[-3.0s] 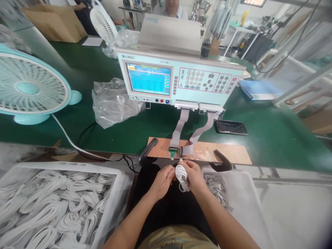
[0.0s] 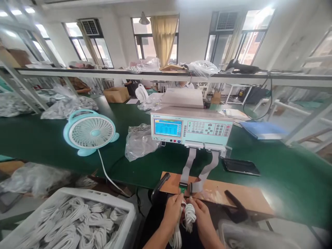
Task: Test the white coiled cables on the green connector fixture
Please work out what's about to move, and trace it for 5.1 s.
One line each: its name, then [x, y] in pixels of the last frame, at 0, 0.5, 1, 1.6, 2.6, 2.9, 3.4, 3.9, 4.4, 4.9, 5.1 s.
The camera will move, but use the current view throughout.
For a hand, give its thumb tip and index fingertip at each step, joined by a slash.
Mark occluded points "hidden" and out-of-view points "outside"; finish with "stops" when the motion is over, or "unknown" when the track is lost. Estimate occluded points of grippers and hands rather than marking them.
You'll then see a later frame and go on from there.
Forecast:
white coiled cable: [176, 236] outside outside outside [188, 221] [190, 220] [187, 216] stops
left hand: [184, 194]/[185, 207] [185, 216]/[187, 222] [192, 228]/[193, 229] [193, 236]/[193, 239] [185, 210]/[187, 214] [183, 209]/[183, 219] [184, 203]/[184, 212] [183, 202]/[183, 211] [183, 200]/[185, 209] [172, 209]/[173, 209] [107, 226]/[112, 213]
right hand: [189, 201]/[187, 205] [237, 245]/[240, 247] [193, 246]/[193, 246] [196, 231]/[194, 235] [189, 205]/[188, 209] [189, 202]/[190, 211] [188, 200]/[188, 207] [188, 201]/[187, 205] [189, 201]/[187, 204] stops

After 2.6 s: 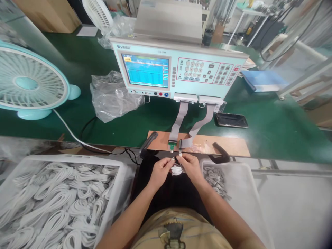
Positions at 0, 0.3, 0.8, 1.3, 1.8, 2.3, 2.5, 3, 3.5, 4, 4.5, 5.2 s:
white coiled cable: hidden hidden hidden hidden hidden hidden hidden [22, 189] [166, 182] [182, 196] [182, 189] [171, 201]
left hand: [174, 162]/[176, 164] [172, 161]/[172, 168] [173, 156]/[174, 162] [173, 155]/[173, 162] [172, 154]/[174, 161] [161, 164]/[163, 163] [90, 186]/[92, 175] [52, 183]/[50, 178] [173, 151]/[174, 159] [183, 174]/[183, 172] [174, 179]/[173, 174] [177, 179]/[180, 182]
right hand: [178, 157]/[177, 160] [178, 155]/[179, 162] [178, 154]/[178, 159] [178, 155]/[177, 158] [178, 155]/[176, 157] [177, 155]/[177, 155] [177, 155]/[176, 155] [178, 155]/[174, 155] [179, 152]/[175, 156] [215, 177]/[214, 179] [193, 190]/[189, 187] [177, 203]/[171, 198]

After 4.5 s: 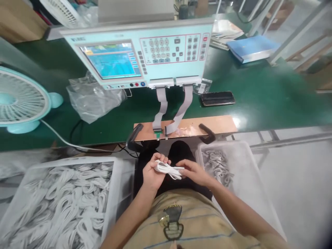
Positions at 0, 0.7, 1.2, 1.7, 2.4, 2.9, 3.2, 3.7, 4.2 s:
white coiled cable: [169, 170] [161, 182] [163, 166] [165, 156] [161, 154] [159, 151] stops
left hand: [159, 163]/[159, 158] [166, 163]/[171, 165] [163, 158]/[163, 158] [162, 150]/[163, 150] [158, 145]/[162, 147] [157, 142]/[158, 149] [157, 143]/[160, 148] [134, 154]/[138, 150] unknown
right hand: [180, 170]/[177, 168] [165, 183]/[159, 179] [164, 155]/[167, 157] [164, 143]/[167, 147] [163, 139]/[165, 145] [161, 140]/[164, 144] [162, 140]/[163, 144] [162, 141]/[164, 141] [162, 141]/[165, 140]

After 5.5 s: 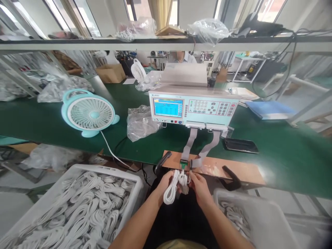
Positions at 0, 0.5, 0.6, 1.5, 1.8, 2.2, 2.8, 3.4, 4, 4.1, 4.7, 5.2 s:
white coiled cable: [171, 189] [176, 192] [177, 194] [190, 201] [183, 214] [190, 193] [189, 192] [189, 193] [188, 192] stops
left hand: [177, 172]/[182, 174] [180, 177]/[184, 172] [181, 179]/[184, 174] [189, 197]/[188, 189] [188, 193]/[191, 191] [184, 179]/[186, 181] [181, 176]/[181, 183] [183, 174]/[182, 182] stops
right hand: [190, 171]/[187, 173] [190, 171]/[188, 175] [188, 174]/[188, 179] [194, 199]/[191, 195] [186, 202]/[181, 202] [188, 177]/[191, 181] [189, 173]/[191, 178] [190, 172]/[191, 178] [190, 172]/[191, 179] [190, 172]/[191, 179] [190, 172]/[191, 179] [190, 172]/[192, 182]

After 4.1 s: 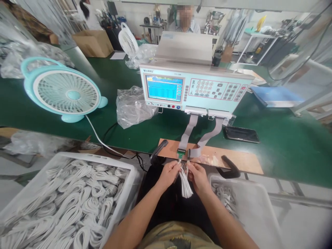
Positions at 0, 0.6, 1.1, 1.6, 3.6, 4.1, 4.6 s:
white coiled cable: [185, 183] [186, 183] [184, 183] [184, 184] [183, 176] [183, 177] [184, 182]
right hand: [188, 163]/[189, 170] [189, 163]/[189, 170] [188, 163]/[190, 173] [190, 162]/[190, 172] [189, 162]/[184, 167] stops

